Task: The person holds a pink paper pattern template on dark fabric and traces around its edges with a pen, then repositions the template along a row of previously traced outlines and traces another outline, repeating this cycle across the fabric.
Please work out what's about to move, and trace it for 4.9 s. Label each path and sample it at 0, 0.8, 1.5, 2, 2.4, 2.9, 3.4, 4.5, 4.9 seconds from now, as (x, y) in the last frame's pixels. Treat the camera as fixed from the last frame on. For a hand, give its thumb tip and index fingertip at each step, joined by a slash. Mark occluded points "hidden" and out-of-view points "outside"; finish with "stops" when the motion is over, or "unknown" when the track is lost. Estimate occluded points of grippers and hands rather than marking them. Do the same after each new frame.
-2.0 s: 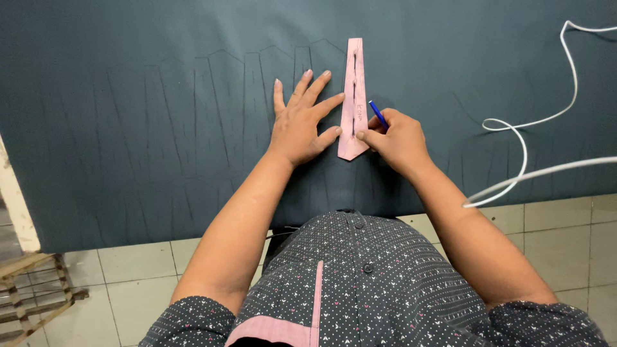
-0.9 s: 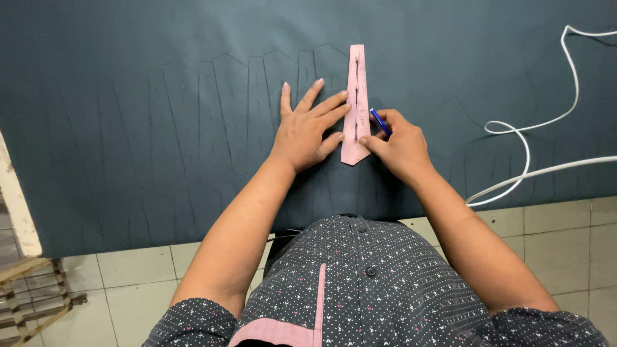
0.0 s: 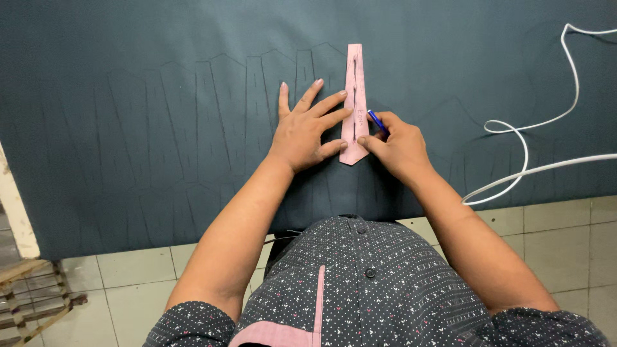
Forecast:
pink paper pattern template: (355, 106) (352, 100) (352, 93) (351, 94) (352, 100) stops
blue pen: (378, 121) (355, 90) (369, 28) (380, 30) (389, 46) (389, 89) (398, 151) (379, 146) (381, 106)
left hand: (344, 148)/(348, 109) (359, 143)/(349, 111) (355, 143)/(351, 130) (351, 144)/(350, 135) (342, 136)/(345, 127) (343, 135)/(348, 125) (342, 147)/(346, 124) (340, 141)/(342, 129) (342, 142)/(342, 130)
right hand: (363, 139)/(373, 118) (343, 97)/(347, 95) (355, 28)/(361, 29) (366, 30)/(371, 30) (377, 48)/(379, 41) (377, 89)/(382, 85) (386, 151)/(388, 148) (369, 147)/(371, 139) (369, 108)/(372, 104)

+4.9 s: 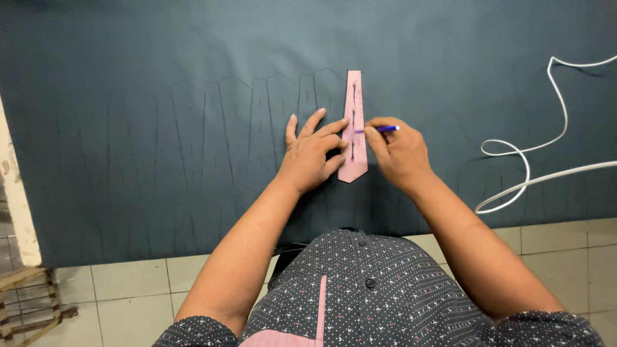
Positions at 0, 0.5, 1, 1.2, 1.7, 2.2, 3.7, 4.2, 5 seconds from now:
pink paper pattern template: (354, 126) (356, 127) (356, 127) (356, 127) (374, 125) (374, 116) (371, 118) (371, 119) (370, 112)
blue pen: (379, 129) (382, 115) (394, 97) (390, 114) (424, 104) (404, 97) (392, 106) (394, 123) (382, 104)
left hand: (341, 162)/(342, 150) (342, 163)/(344, 152) (342, 163)/(343, 150) (342, 163)/(347, 133) (337, 150)/(334, 112) (363, 145)/(364, 104) (361, 147)/(361, 108) (361, 147)/(360, 109) (377, 158)/(366, 123)
right hand: (367, 131)/(370, 127) (370, 115)/(373, 110) (377, 99)/(382, 101) (384, 130)/(375, 123) (406, 114)/(395, 109) (381, 113)/(391, 98) (377, 118)/(385, 93) (381, 143)/(385, 108) (373, 106)/(377, 106)

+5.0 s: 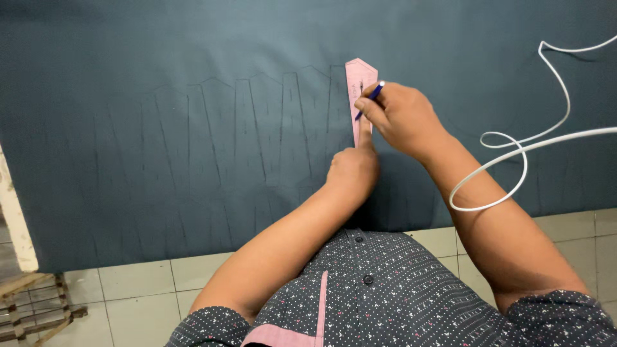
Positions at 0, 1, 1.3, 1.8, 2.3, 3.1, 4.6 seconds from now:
blue pen: (370, 99) (386, 42) (405, 59) (399, 156) (393, 180) (387, 146) (381, 99)
left hand: (369, 154)/(358, 119) (363, 160)/(364, 137) (360, 161)/(363, 139) (357, 158)/(360, 130) (354, 145)/(360, 117) (353, 140)/(355, 117) (353, 145)/(351, 124)
right hand: (360, 102)/(365, 102) (374, 40)/(378, 41) (390, 56)/(396, 55) (389, 155)/(392, 150) (384, 182)/(386, 175) (379, 147)/(381, 142) (371, 99)/(375, 92)

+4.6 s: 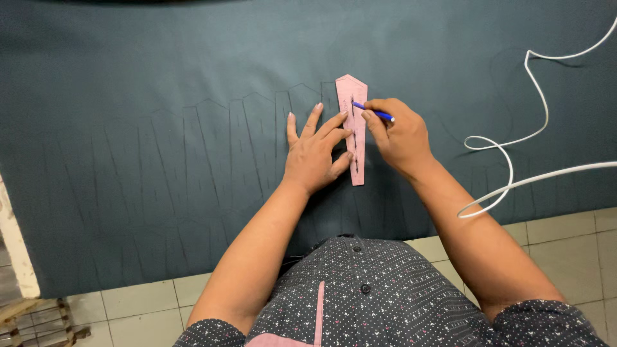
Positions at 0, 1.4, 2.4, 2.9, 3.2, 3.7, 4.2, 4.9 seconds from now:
pink paper pattern template: (355, 127) (350, 120) (386, 118) (371, 116) stops
blue pen: (375, 112) (393, 124) (409, 139) (396, 130) stops
left hand: (350, 156)/(347, 135) (344, 145)/(339, 110) (346, 144)/(337, 107) (359, 149)/(360, 114) (359, 150)/(360, 115) (359, 150)/(361, 117) (357, 152)/(362, 124) (362, 161)/(365, 126)
right hand: (365, 112)/(369, 105) (389, 129)/(394, 111) (392, 148)/(399, 135) (377, 145)/(387, 140) (378, 146)/(388, 141) (377, 150)/(389, 143) (378, 150)/(387, 128) (378, 150)/(386, 128)

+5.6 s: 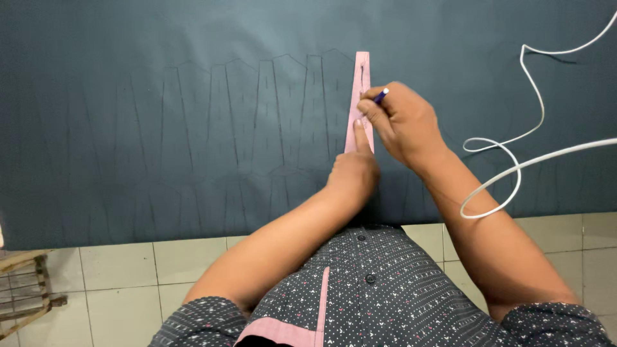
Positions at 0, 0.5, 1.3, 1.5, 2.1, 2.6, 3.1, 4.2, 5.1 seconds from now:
blue pen: (378, 99) (365, 95) (393, 42) (395, 57) (403, 160) (381, 176) (388, 154) (390, 99) (386, 109)
left hand: (367, 159)/(351, 122) (370, 157)/(359, 128) (365, 157)/(360, 147) (361, 157)/(360, 147) (344, 152)/(354, 141) (348, 155)/(356, 142) (350, 155)/(350, 144) (348, 157)/(349, 147) (346, 157)/(355, 114)
right hand: (365, 106)/(368, 102) (352, 101)/(362, 100) (381, 39)/(387, 41) (382, 56)/(388, 57) (393, 161)/(396, 156) (373, 178)/(375, 171) (379, 155)/(380, 149) (379, 99)/(383, 93) (372, 118)/(367, 121)

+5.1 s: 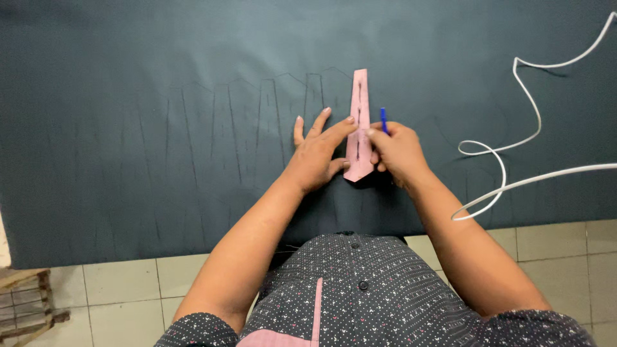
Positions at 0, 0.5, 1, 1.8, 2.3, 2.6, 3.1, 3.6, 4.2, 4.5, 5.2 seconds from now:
pink paper pattern template: (360, 126) (398, 118) (379, 116) stops
blue pen: (384, 121) (426, 103) (404, 100) (405, 125) (402, 127) (400, 128) (402, 127) (410, 103) (382, 104) (386, 55) (421, 68)
left hand: (345, 168)/(353, 127) (348, 147)/(347, 115) (369, 148)/(371, 108) (369, 148)/(369, 109) (368, 148)/(368, 111) (368, 148)/(367, 112) (367, 149)/(368, 112) (369, 149)/(373, 135) (386, 154)/(379, 123) (383, 153)/(379, 138) (377, 155)/(378, 136)
right hand: (370, 130)/(365, 132) (401, 109)/(408, 98) (383, 114)/(395, 110) (389, 144)/(391, 110) (386, 143)/(390, 110) (387, 144)/(388, 109) (388, 144)/(389, 109) (401, 108)/(400, 106) (373, 104)/(386, 106) (374, 55)/(380, 55) (411, 66)/(414, 68)

